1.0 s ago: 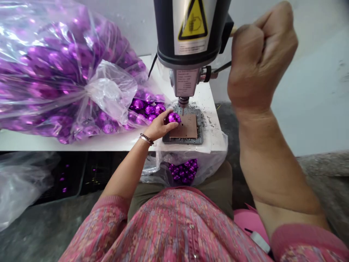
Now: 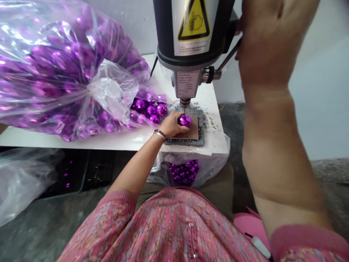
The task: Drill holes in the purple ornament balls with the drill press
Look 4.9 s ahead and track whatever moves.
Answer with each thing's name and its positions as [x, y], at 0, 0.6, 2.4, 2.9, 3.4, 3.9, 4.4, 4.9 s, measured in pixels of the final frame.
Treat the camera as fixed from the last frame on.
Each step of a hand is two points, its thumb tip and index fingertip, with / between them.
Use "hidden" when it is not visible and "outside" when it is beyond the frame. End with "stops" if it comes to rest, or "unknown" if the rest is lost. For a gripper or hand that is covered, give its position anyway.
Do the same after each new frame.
drill press feed lever with red grip: [231, 54] [226, 89] [234, 50] [229, 51] [230, 51] [229, 86] [224, 94] [234, 60]
shiny purple ornament ball: hidden hidden [176, 117] [180, 119] [184, 122] [185, 122] [185, 122] [182, 126]
left hand: [186, 129]/[185, 114] [186, 130]/[187, 115] [178, 123]/[178, 113] [183, 125]/[179, 117] [184, 129]/[184, 117] [185, 130]/[184, 117] [185, 131]/[183, 117] [186, 137]/[182, 122]
right hand: outside [230, 93]/[227, 96] outside/[258, 6] outside outside [234, 81]/[234, 89] [225, 102]/[222, 104] outside/[263, 23]

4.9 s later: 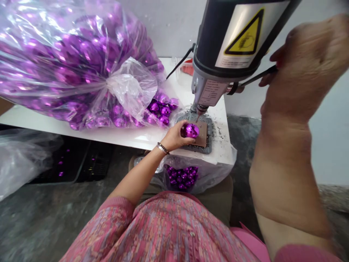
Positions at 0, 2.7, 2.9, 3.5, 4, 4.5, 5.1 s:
drill press feed lever with red grip: [261, 76] [261, 72] [257, 91] [246, 99] [253, 91] [257, 84] [256, 86]
shiny purple ornament ball: hidden [197, 127] [196, 127] [196, 128] [195, 127] [190, 168] hidden
shiny purple ornament ball: hidden [165, 115] [165, 115] [165, 115] [165, 115] [166, 114] [178, 119]
left hand: [194, 142]/[191, 126] [193, 135]/[195, 120] [193, 135]/[196, 120] [193, 136]/[196, 121] [195, 136]/[197, 122] [167, 115]/[169, 110] unknown
right hand: [308, 16]/[298, 47] [309, 7]/[295, 43] [264, 83]/[275, 89] [261, 101]/[247, 96] [278, 70]/[254, 72] [300, 27]/[259, 60] [283, 41]/[267, 70]

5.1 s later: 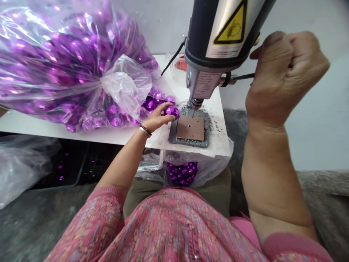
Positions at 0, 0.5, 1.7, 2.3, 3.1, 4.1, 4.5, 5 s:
drill press feed lever with red grip: [248, 76] [246, 77] [238, 90] [232, 93] [246, 79] [246, 80] stops
shiny purple ornament ball: [175, 115] [186, 119] [192, 123] [192, 123] hidden hidden hidden hidden
shiny purple ornament ball: hidden [158, 117] [158, 117] [158, 117] [158, 116] [181, 120] [179, 118] [131, 144]
right hand: [270, 31]/[256, 60] [265, 35]/[260, 61] [251, 91]/[234, 86] [241, 100]/[228, 95] [275, 41]/[248, 57] [271, 45]/[248, 63] [264, 46]/[246, 65] [268, 47]/[249, 60]

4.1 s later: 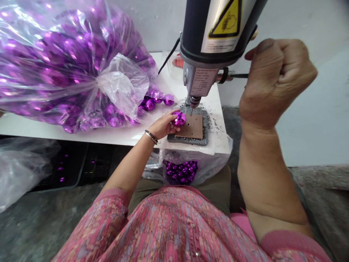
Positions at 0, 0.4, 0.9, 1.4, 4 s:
drill press feed lever with red grip: [243, 76] [242, 75] [241, 77] [242, 77] [246, 67]
shiny purple ornament ball: [179, 119] [177, 117] [129, 144] [29, 171] hidden
shiny purple ornament ball: [168, 100] [168, 100] [168, 100] [168, 100] [190, 120]
left hand: [178, 115]/[182, 111] [170, 109]/[180, 113] [126, 141]/[133, 139] [82, 138]/[92, 135] [192, 129]/[192, 116]
right hand: [268, 39]/[245, 58] [261, 40]/[244, 60] [265, 40]/[246, 55] [268, 48]/[245, 56] [280, 3]/[248, 32]

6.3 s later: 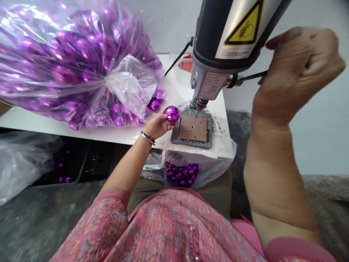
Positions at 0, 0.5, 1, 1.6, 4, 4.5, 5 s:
drill press feed lever with red grip: [255, 76] [256, 73] [255, 73] [247, 90] hidden hidden [259, 60]
shiny purple ornament ball: [172, 114] [189, 120] [194, 122] [194, 123] hidden hidden hidden
shiny purple ornament ball: [155, 105] [155, 105] [155, 105] [155, 105] [183, 118] [189, 121] [194, 122]
left hand: [172, 114]/[173, 108] [193, 124]/[183, 117] [195, 129]/[194, 117] [196, 130]/[195, 119] [186, 116]/[186, 116] [190, 126]/[188, 116] [196, 129]/[195, 116]
right hand: [297, 23]/[264, 46] [299, 7]/[263, 39] [295, 17]/[261, 43] [262, 91]/[243, 82] unknown

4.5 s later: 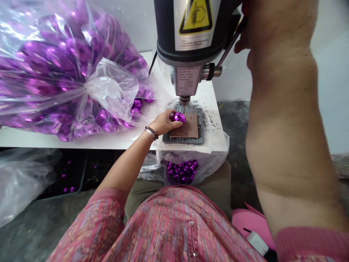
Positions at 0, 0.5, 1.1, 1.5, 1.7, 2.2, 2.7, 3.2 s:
drill press feed lever with red grip: hidden [232, 48] [221, 85] [218, 89] [231, 64] stops
shiny purple ornament ball: hidden hidden hidden hidden hidden hidden [148, 112] [170, 117]
left hand: [181, 124]/[178, 114] [187, 127]/[185, 113] stops

